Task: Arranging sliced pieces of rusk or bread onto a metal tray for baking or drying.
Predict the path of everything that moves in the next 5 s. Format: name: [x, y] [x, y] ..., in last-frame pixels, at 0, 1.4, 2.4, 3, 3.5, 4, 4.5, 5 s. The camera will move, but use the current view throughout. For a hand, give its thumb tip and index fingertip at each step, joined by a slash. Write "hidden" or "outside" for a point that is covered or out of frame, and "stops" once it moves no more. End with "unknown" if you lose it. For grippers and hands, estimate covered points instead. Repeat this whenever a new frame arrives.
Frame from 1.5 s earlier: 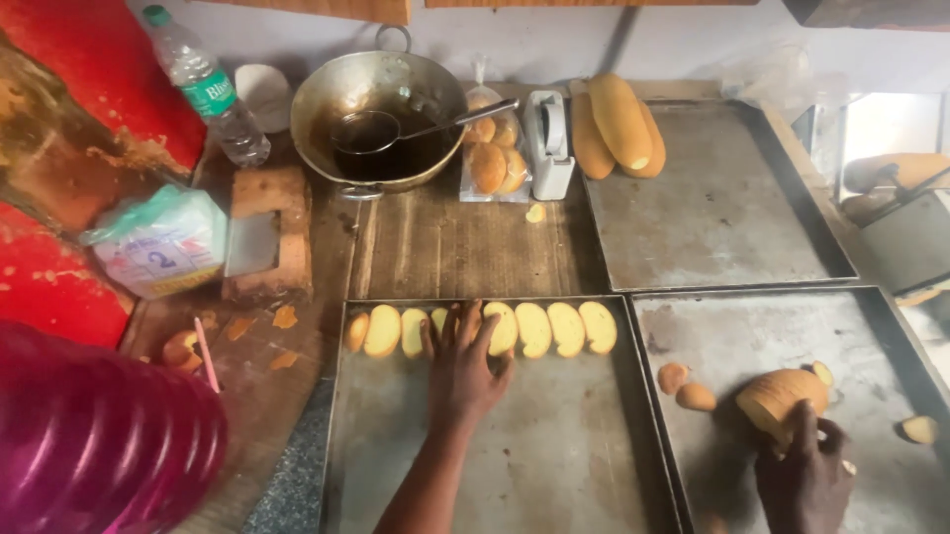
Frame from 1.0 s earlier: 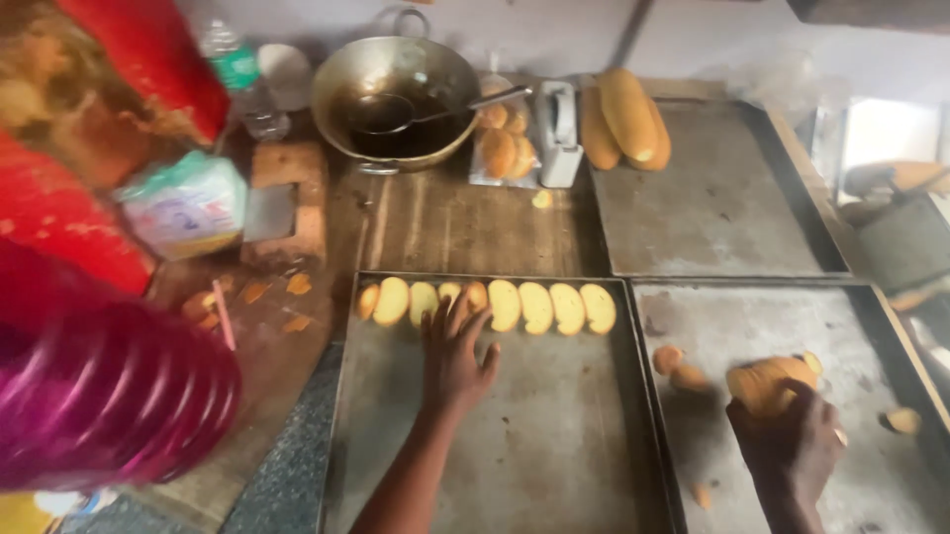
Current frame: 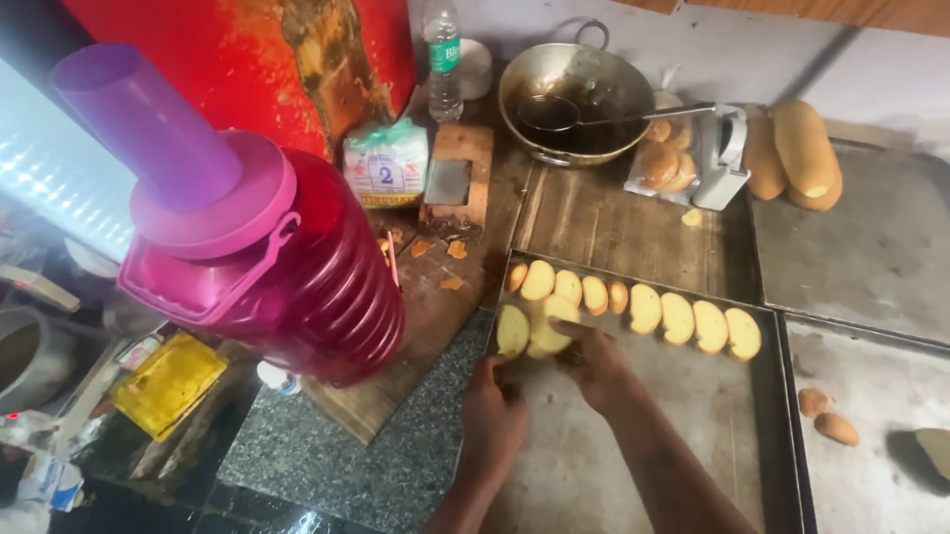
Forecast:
stack of bread slices: [552, 326] [570, 331] [652, 367] [631, 353] stops
pair of bread slices: [935, 451] [935, 451] [935, 451] [949, 441] [923, 430] [670, 362] [694, 374] [695, 372]
left hand: [510, 384]/[506, 358] [534, 402]/[527, 353] [538, 399]/[532, 355] [612, 401]/[624, 364] [627, 401]/[630, 366] [627, 412]/[627, 365] [622, 399]/[627, 365] [627, 397]/[630, 364]
right hand: [553, 326]/[556, 329] [567, 334]/[580, 342] [657, 364]/[660, 369] [867, 442]/[898, 433] [882, 445]/[911, 446] [659, 370]/[672, 372] [700, 379]/[708, 378] [823, 409]/[871, 378]

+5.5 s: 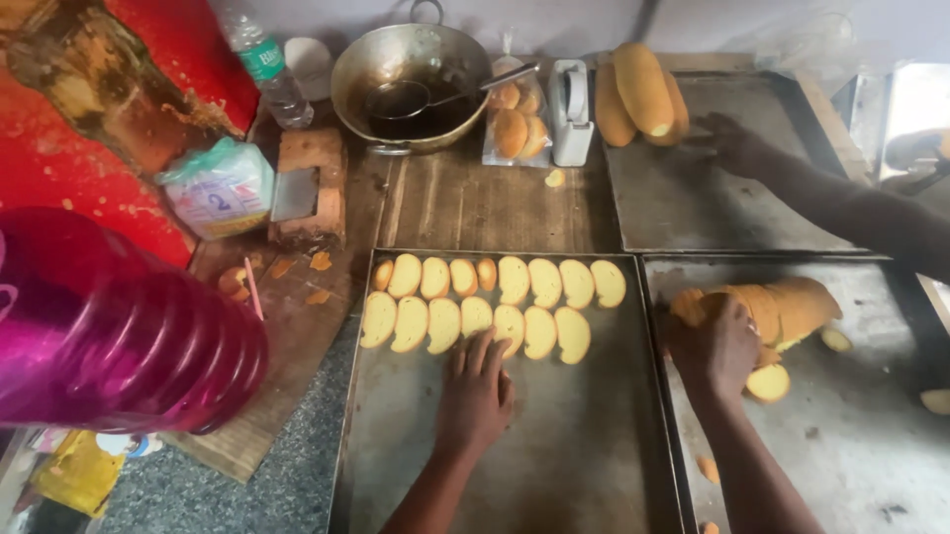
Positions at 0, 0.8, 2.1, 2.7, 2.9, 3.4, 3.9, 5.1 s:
stack of small bread slices: [692, 307] [596, 320] [419, 377] stops
stack of bread slices: hidden [722, 319] [722, 319] [722, 319] [722, 319] [728, 306] [458, 385] [536, 398]
left hand: [504, 374]/[503, 341] [499, 376]/[501, 341] [375, 403]/[350, 364] [395, 423]/[377, 365] [405, 411]/[385, 371] [444, 410]/[423, 370] [425, 408]/[412, 369] [502, 427]/[491, 382]
right hand: [666, 319]/[704, 305] [587, 335]/[616, 312] [412, 389]/[433, 357] [444, 391]/[449, 369] [593, 358]/[604, 337] [707, 323]/[745, 308] [467, 388]/[485, 384] [553, 390]/[569, 388]

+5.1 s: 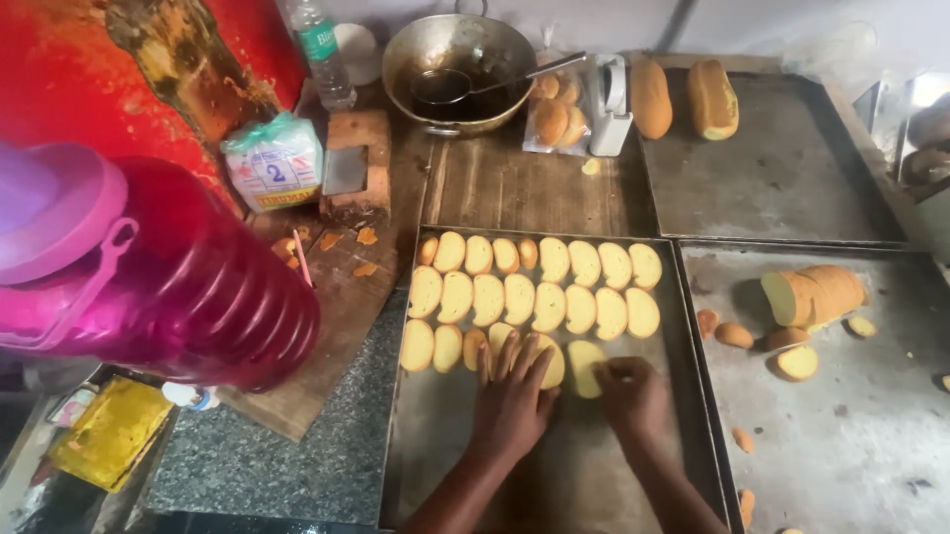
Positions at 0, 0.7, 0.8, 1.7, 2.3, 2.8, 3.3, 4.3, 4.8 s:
metal baking tray: [546, 368] [546, 368] [546, 368] [546, 368] [546, 368] [546, 368] [546, 368] [546, 368] [525, 296]
stack of bread slices: [785, 298] [780, 293] [777, 289] [613, 362] [651, 368] [583, 388] [415, 391] [533, 379] [521, 352]
left hand: [556, 391]/[547, 349] [543, 387]/[542, 350] [545, 389]/[541, 349] [575, 408]/[576, 335] [604, 404]/[614, 346] [542, 394]/[545, 351] [426, 426]/[395, 381] [364, 398]/[354, 377] [397, 331]/[393, 331]
right hand: [596, 365]/[610, 364] [762, 310]/[802, 295] [756, 314]/[796, 297] [608, 366]/[611, 368] [653, 374]/[663, 371] [599, 399]/[598, 391] [435, 403]/[446, 393] [548, 387]/[557, 387] [539, 357]/[543, 355]

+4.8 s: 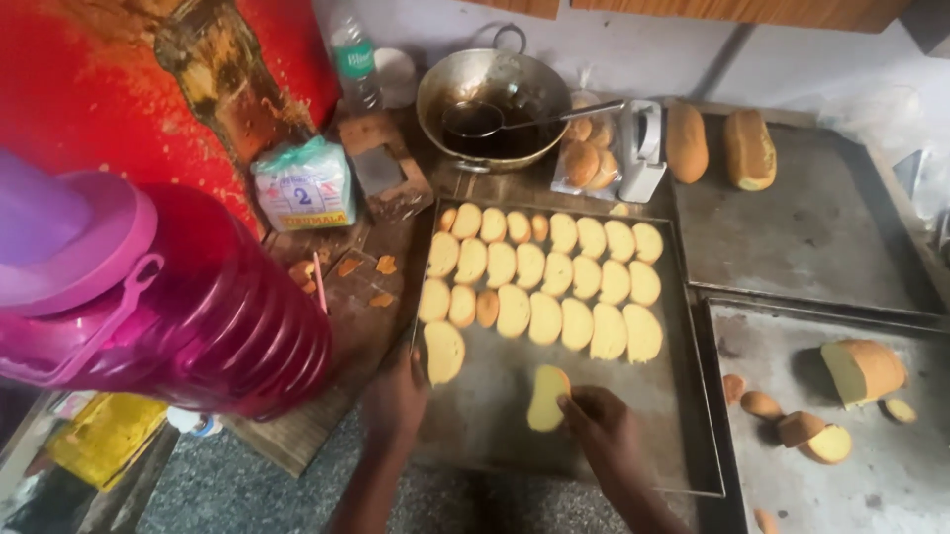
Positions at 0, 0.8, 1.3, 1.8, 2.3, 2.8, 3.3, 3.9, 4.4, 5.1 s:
metal baking tray: [552, 334] [566, 321] stops
stack of bread slices: [548, 398] [484, 335] stops
small bread end slices: [816, 438] [834, 415] [694, 399] [540, 381] [541, 351] [557, 362] [544, 351] stops
stack of bread slices: [851, 372] [851, 372] [851, 372] [851, 372] [851, 372] [851, 372] [851, 372] [852, 359] [583, 369] [623, 368]
left hand: [417, 357]/[413, 355] [488, 351]/[471, 314] [495, 354]/[479, 317] [494, 360]/[491, 321] [497, 363]/[490, 322] [522, 373]/[509, 321] [517, 367]/[513, 321] [522, 374]/[518, 324] [530, 385]/[542, 335] [573, 377]/[579, 331]
right hand: [562, 399]/[565, 396] [770, 413]/[809, 381] [804, 441]/[820, 458] [533, 397]/[548, 359] [523, 363]/[544, 342] [548, 363]/[554, 352] [618, 368]/[621, 351] [816, 378]/[879, 384] [588, 377]/[579, 373] [615, 380]/[629, 378]

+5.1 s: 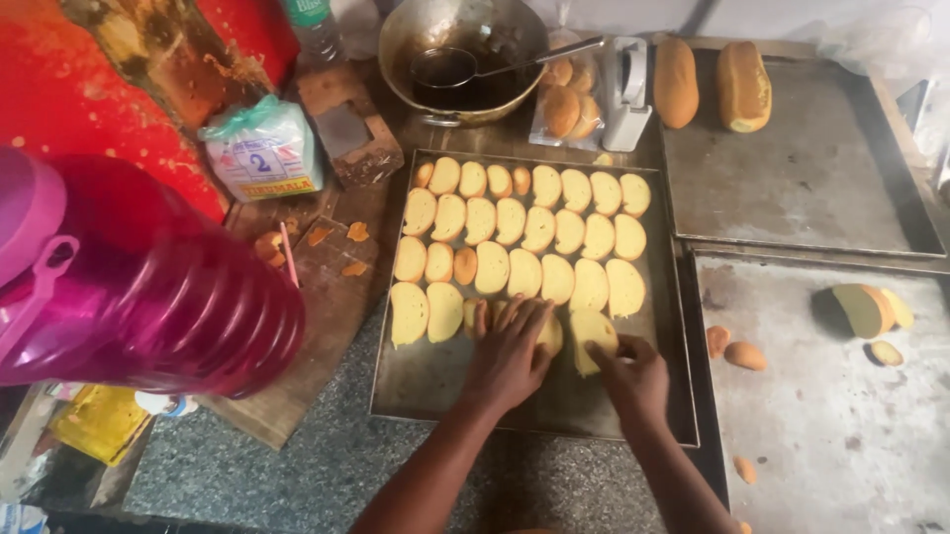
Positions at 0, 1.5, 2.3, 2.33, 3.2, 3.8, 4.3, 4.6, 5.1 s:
stack of bread slices: [592, 340] [657, 289] [653, 284] [653, 284] [653, 293] stops
pair of bread slices: [864, 310] [864, 310] [864, 310] [864, 310] [712, 328] [645, 361] [676, 348] [658, 356] [658, 355]
left hand: [544, 350]/[549, 302] [580, 381]/[579, 310] [579, 378]/[579, 312] [579, 378]/[578, 312] [610, 385]/[616, 321] [606, 384]/[610, 324] [624, 379]/[640, 317] [606, 368]/[636, 319] [631, 375]/[627, 314]
right hand: [590, 350]/[607, 347] [664, 291]/[683, 290] [652, 309]/[654, 289] [649, 311]/[652, 292] [727, 337]/[734, 312] [637, 352]/[658, 336] [658, 357]/[686, 345] [640, 369]/[671, 355] [747, 323]/[760, 315]

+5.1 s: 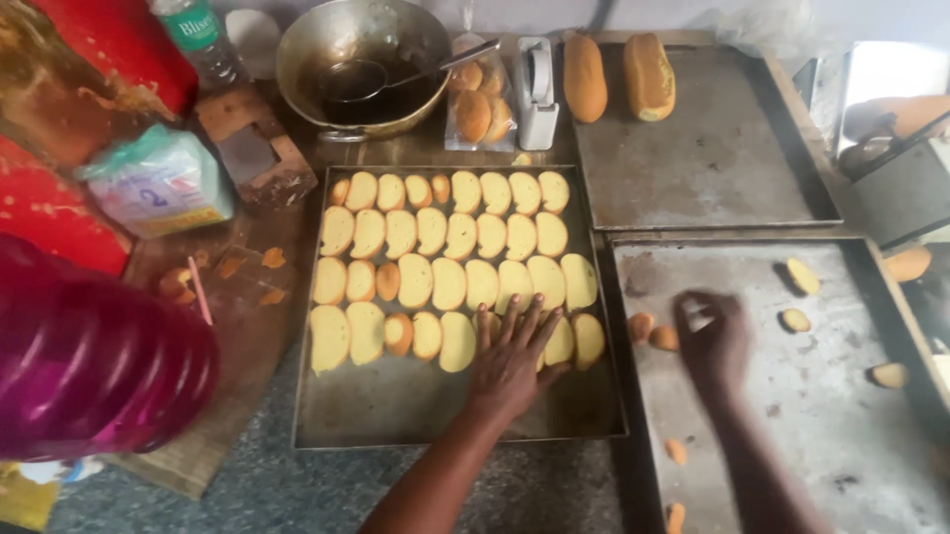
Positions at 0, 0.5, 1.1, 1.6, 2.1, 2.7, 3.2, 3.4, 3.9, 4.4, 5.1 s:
small bread slice: [802, 276] [735, 291] [284, 409] [292, 394] [297, 402] hidden hidden hidden hidden hidden hidden
brown bread end crust: [665, 338] [665, 338] [665, 338] [667, 343] [526, 363] [334, 390] [342, 390] [335, 383] [323, 391] hidden hidden
stack of bread slices: hidden hidden hidden hidden hidden [659, 353] [672, 367] [681, 363] [442, 399] [351, 387] [414, 397]
left hand: [568, 367]/[559, 307] [465, 385]/[444, 344] [335, 425]/[303, 385] [328, 394]/[306, 369] [319, 400]/[310, 374] [325, 400]/[315, 371] [360, 389]/[340, 374] [355, 384]/[335, 369] [341, 390]/[323, 374] [322, 404]/[311, 371] [371, 422]/[375, 374]
right hand: [678, 304]/[690, 296] [713, 291]/[717, 298] [346, 394]/[346, 390] [672, 352]/[685, 326] [578, 358]/[577, 345] [622, 369]/[640, 328] [654, 389]/[689, 334] [660, 386]/[703, 343] [443, 392]/[458, 377] [334, 405]/[382, 347] [408, 407]/[441, 380]

